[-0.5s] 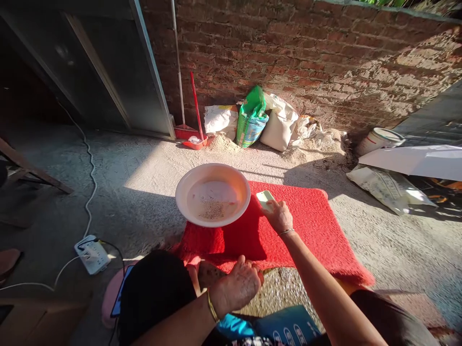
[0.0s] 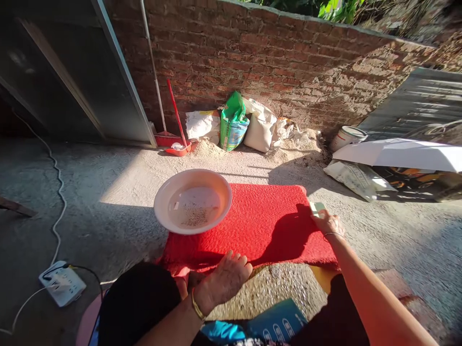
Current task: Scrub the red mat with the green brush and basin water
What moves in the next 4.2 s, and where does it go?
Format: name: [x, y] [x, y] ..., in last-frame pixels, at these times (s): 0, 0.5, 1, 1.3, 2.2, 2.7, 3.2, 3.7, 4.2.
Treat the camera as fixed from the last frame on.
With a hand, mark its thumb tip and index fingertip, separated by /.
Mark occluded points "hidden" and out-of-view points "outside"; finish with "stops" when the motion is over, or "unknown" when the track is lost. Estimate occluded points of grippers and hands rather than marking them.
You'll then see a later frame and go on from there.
pale green scrub brush: [318, 210] [269, 191] [308, 193] [330, 226] [335, 223] [330, 225] [292, 218] [257, 212] [279, 228]
left hand: [240, 273]/[249, 265] [239, 248]/[242, 234] [240, 245]/[240, 233] [238, 243]/[238, 234] [233, 241]/[234, 231] [234, 242]/[236, 233] stops
right hand: [310, 215]/[317, 214] [257, 197]/[259, 192] [301, 200]/[307, 198] [327, 230]/[331, 230] [330, 228]/[334, 229] [325, 229]/[329, 229] unknown

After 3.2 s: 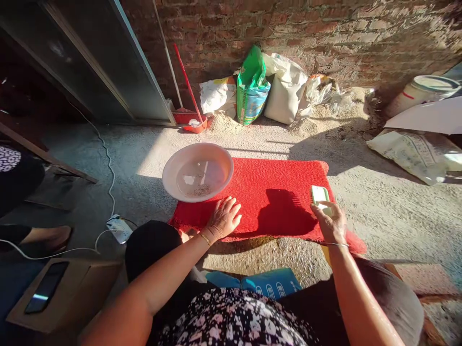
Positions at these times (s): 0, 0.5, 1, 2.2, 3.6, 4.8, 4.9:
pale green scrub brush: [300, 196] [261, 188] [284, 204] [350, 228] [345, 208] [245, 191] [240, 190]
left hand: [237, 215]/[241, 207] [238, 215]/[241, 207] [236, 212]/[240, 206] [235, 210]/[237, 204] [234, 212]/[239, 207] [252, 258]/[252, 258] [251, 255]/[249, 257]

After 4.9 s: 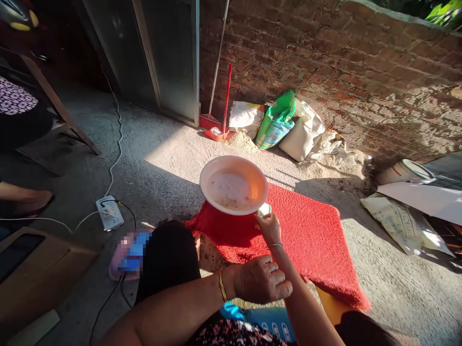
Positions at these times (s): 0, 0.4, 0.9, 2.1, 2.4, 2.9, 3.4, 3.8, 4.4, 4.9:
pale green scrub brush: [264, 211] [273, 209] [295, 209] [310, 200] [339, 213] [274, 184] [355, 220] [269, 195] [360, 244] [326, 254]
left hand: [283, 286]/[278, 286] [276, 279]/[273, 280] [271, 273]/[271, 273] [272, 267]/[271, 271] [265, 265]/[268, 259] [240, 264]/[254, 245] [245, 249]/[255, 244] [244, 250]/[256, 241] [247, 253]/[257, 240] [245, 254]/[258, 240]
right hand: [254, 216]/[262, 219] [265, 216]/[271, 217] [285, 215]/[290, 215] [306, 207]/[310, 205] [333, 217]/[338, 218] [272, 192]/[273, 187] [347, 221]/[352, 224] [268, 204]/[270, 198] [351, 246]/[355, 250] [320, 265]/[323, 260]

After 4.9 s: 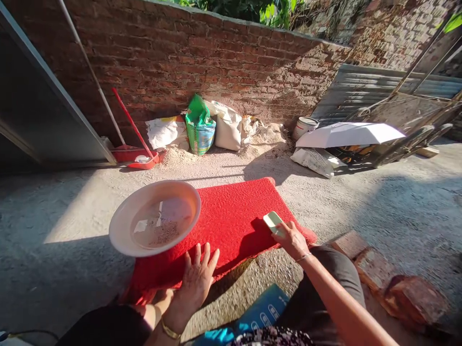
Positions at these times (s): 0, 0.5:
pale green scrub brush: [274, 223] [252, 252]
right hand: [274, 235]/[275, 229] [257, 263]/[256, 256]

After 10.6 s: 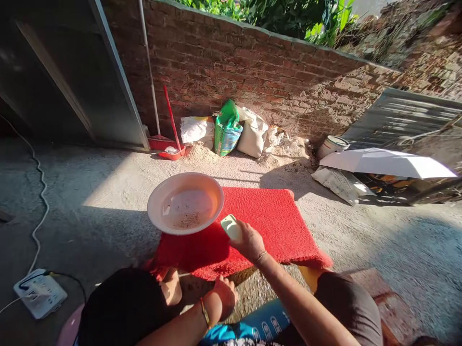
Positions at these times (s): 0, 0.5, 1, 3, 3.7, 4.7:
pale green scrub brush: [232, 228] [324, 237] [273, 222] [315, 249] [257, 273] [324, 235]
left hand: [230, 302]/[232, 300] [226, 302]/[228, 295] [235, 308]/[240, 301] [310, 257]/[307, 242] [257, 280]/[251, 278] [236, 258]/[236, 237]
right hand: [231, 241]/[235, 223] [317, 239]/[325, 239] [273, 233]/[273, 225] [308, 239]/[306, 233] [270, 281]/[251, 276] [316, 234]/[319, 234]

